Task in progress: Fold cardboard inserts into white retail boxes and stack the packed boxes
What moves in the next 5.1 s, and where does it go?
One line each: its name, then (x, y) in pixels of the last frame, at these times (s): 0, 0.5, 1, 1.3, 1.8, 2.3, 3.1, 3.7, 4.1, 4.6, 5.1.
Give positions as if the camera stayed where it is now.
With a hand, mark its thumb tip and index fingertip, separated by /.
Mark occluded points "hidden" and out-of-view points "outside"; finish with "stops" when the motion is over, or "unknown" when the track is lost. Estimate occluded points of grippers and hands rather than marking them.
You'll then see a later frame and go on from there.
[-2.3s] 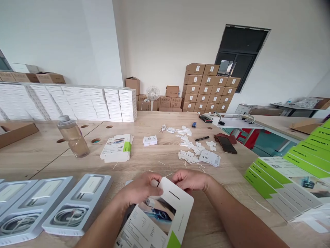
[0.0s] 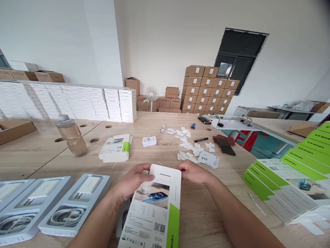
white and green retail box: (153, 210) (164, 205) (163, 200) (147, 212) (147, 212) (147, 212) (147, 212) (147, 212) (155, 202) (148, 206) (143, 208)
white hang tab: hidden hidden (163, 166) (158, 172) (159, 178) (158, 177) (159, 176) (154, 166) (162, 163) (160, 170) (159, 170)
left hand: (155, 177)/(157, 172) (159, 181)/(162, 176) (150, 161)/(158, 178) (156, 167)/(151, 176) (160, 178)/(158, 186) (157, 177)/(151, 185) (158, 177)/(153, 185) (154, 165)/(152, 177) (158, 171)/(155, 167) (154, 173)/(156, 167) (158, 174)/(157, 167)
right hand: (175, 175)/(173, 179) (180, 158)/(178, 158) (171, 163)/(165, 163) (167, 171)/(163, 167) (166, 171)/(164, 171) (166, 171)/(162, 173) (165, 170)/(164, 173) (173, 164)/(170, 162) (170, 164)/(167, 163) (171, 168)/(164, 168) (170, 170)/(163, 172)

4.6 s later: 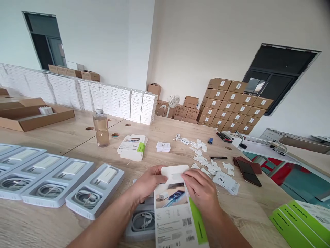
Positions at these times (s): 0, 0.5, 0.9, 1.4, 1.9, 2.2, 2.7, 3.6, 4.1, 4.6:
white and green retail box: (176, 210) (175, 211) (179, 212) (182, 216) (190, 218) (190, 222) (186, 214) (185, 215) (189, 200) (196, 200)
left hand: (169, 180)/(172, 174) (175, 182)/(174, 175) (177, 184)/(175, 178) (176, 186)/(174, 181) (178, 188)/(175, 181) (177, 182)/(176, 183) (176, 184)/(175, 176) (176, 178)/(175, 178) (161, 159)/(176, 163) (165, 170)/(193, 191)
right hand: (188, 179)/(180, 178) (186, 181)/(179, 181) (188, 183)/(181, 184) (183, 187)/(176, 185) (184, 185)/(179, 183) (186, 185)/(180, 185) (184, 182)/(182, 173) (185, 180)/(185, 179) (196, 170)/(192, 168) (189, 178)/(188, 173)

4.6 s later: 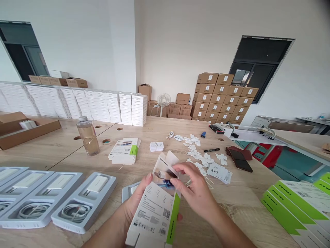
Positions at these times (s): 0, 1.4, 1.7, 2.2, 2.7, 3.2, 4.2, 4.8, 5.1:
white and green retail box: (157, 202) (165, 185) (164, 185) (161, 201) (160, 211) (156, 214) (159, 212) (155, 203) (148, 219)
white hang tab: hidden hidden hidden hidden hidden hidden (176, 174) (168, 166) (167, 181)
left hand: (150, 171)/(181, 188) (158, 166)/(161, 163) (154, 164)/(143, 150) (155, 166)/(154, 163) (160, 175)/(161, 174) (161, 178)/(161, 177) (162, 177)/(165, 171) (154, 166)/(155, 166) (156, 181)/(158, 179)
right hand: (176, 176)/(176, 171) (177, 174)/(169, 175) (177, 173)/(169, 167) (180, 171)/(174, 168) (180, 172)/(177, 170) (179, 176)/(178, 179) (177, 177)/(179, 185) (180, 171)/(172, 169) (170, 182)/(167, 177)

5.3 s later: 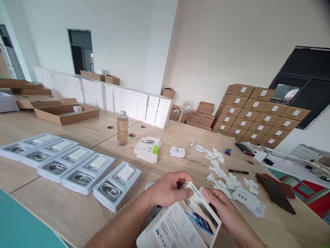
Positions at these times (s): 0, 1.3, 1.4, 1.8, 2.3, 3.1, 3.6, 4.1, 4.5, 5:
white and green retail box: (183, 222) (176, 157) (175, 159) (180, 168) (169, 147) (180, 160) (197, 176) (201, 188) (194, 203) (190, 212)
white hang tab: hidden hidden hidden hidden hidden hidden (177, 175) (188, 210) (192, 241) (176, 242)
white tray with charger and cable: (174, 213) (174, 213) (174, 213) (174, 213) (166, 213) (229, 177) (229, 172) hidden hidden hidden
small white paper leaflet: hidden (252, 196) (252, 188) (203, 173) hidden hidden hidden hidden hidden hidden
left hand: (194, 194)/(193, 190) (163, 157)/(162, 154) (163, 159)/(162, 155) (166, 162)/(168, 163) (156, 152)/(156, 149) (170, 165)/(169, 156) (191, 184)/(189, 172) (187, 171)/(188, 168) (188, 174)/(188, 172) (191, 179)/(191, 181)
right hand: (202, 190)/(197, 195) (262, 195)/(258, 191) (265, 193)/(262, 187) (217, 178)/(209, 174) (170, 214)/(160, 192) (228, 181)/(234, 169) (224, 181)/(224, 170) (224, 182)/(223, 168) (211, 183)/(204, 178) (210, 186)/(205, 184)

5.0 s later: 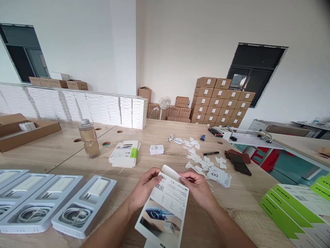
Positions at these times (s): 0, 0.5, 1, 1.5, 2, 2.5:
white hang tab: (152, 244) (146, 246) (145, 247) (145, 246) (146, 243) (146, 242)
left hand: (162, 176)/(164, 178) (167, 184)/(169, 179) (165, 181)/(169, 176) (160, 175)/(162, 171) (158, 173)/(160, 170) (157, 172)/(159, 170)
right hand: (182, 177)/(179, 176) (178, 182)/(178, 186) (179, 183)/(176, 184) (182, 178)/(176, 176) (181, 178)/(175, 174) (181, 180)/(173, 174)

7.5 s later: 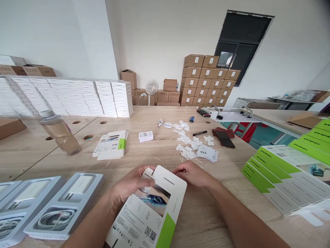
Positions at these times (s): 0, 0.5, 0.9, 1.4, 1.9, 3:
white and green retail box: (148, 214) (147, 215) (143, 216) (147, 222) stops
white hang tab: hidden (180, 148) (166, 147) (154, 173) (155, 174) (155, 171)
left hand: (156, 183)/(159, 172) (155, 180)/(156, 176) (146, 163)/(152, 178) (154, 171)/(155, 178) (157, 177)/(159, 189) (157, 170)/(158, 184)
right hand: (174, 175)/(171, 177) (181, 149)/(182, 146) (169, 148)/(166, 149) (162, 166)/(160, 163) (160, 170)/(159, 169) (162, 168)/(161, 169)

